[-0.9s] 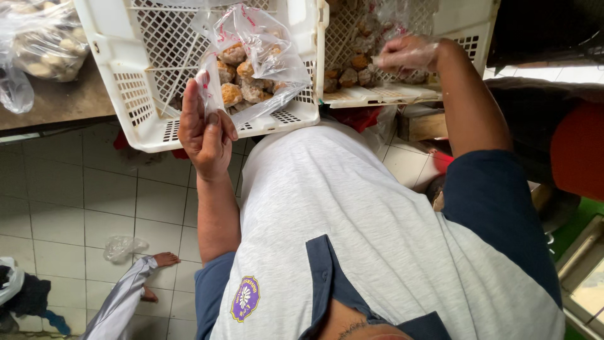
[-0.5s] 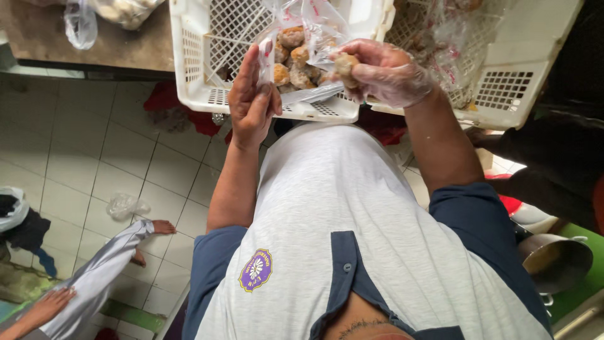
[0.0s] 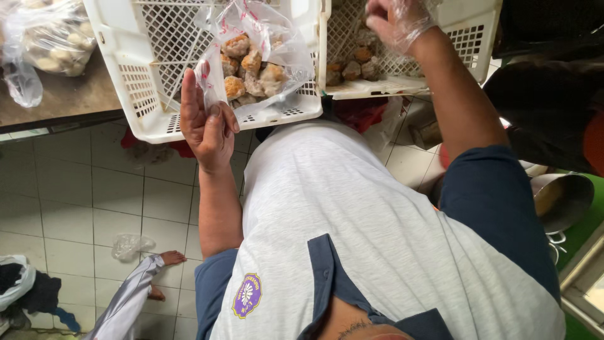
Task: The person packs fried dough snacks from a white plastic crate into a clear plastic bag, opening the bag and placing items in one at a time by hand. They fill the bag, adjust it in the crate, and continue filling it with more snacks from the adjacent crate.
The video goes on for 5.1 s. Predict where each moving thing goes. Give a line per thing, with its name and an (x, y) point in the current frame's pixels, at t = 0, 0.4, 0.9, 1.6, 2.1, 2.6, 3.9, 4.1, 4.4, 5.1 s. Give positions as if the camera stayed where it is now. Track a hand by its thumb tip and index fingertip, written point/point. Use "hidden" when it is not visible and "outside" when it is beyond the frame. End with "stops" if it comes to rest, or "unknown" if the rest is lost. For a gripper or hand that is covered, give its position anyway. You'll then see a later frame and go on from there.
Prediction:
clear plastic bag with red print: (255, 64) (253, 61) (244, 56) (252, 63) (251, 60) (241, 48) (252, 65) stops
fried dough snack: (371, 70) (341, 71) (287, 73) (247, 103) stops
fried dough snack: (362, 55) hidden hidden (372, 70) (381, 76) (252, 83) hidden hidden hidden hidden
fried dough snack: (351, 71) (351, 71) (351, 71) (351, 71) (351, 71) hidden hidden (359, 53) (324, 53) hidden
right hand: (364, 23)/(364, 15) (364, 70)/(361, 54) (295, 82)/(281, 76) (371, 80)/(367, 61) (371, 71)/(364, 72) (261, 90)/(239, 79) (352, 79)/(351, 65) (358, 51)/(351, 51) (338, 62)/(314, 48) (343, 47)/(336, 35)

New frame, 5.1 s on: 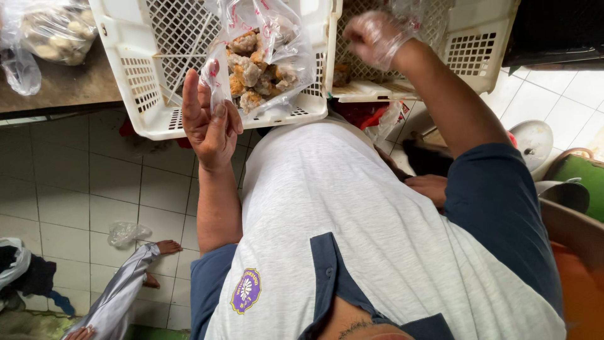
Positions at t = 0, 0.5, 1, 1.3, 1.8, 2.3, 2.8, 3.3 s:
clear plastic bag with red print: (259, 61) (259, 59) (259, 59) (261, 51) (258, 64) (257, 59) (257, 57) (242, 57)
fried dough snack: hidden (346, 68) (344, 32) (237, 87) hidden hidden hidden hidden
fried dough snack: (341, 74) (341, 74) (341, 74) (341, 74) (341, 74) (333, 80) (298, 69) (238, 51)
left hand: (223, 108)/(192, 74) (219, 109)/(184, 72) (227, 104)/(196, 69) (225, 107)/(193, 69) (222, 111)/(187, 74) (215, 112)/(174, 74) (217, 109)/(176, 71) (230, 99)/(194, 61)
right hand: (350, 46)/(343, 34) (353, 77)/(347, 63) (341, 39)/(328, 20) (249, 106)/(231, 72) (377, 36)/(375, 23) (343, 83)/(330, 68) (356, 67)/(348, 51) (256, 84)/(240, 47)

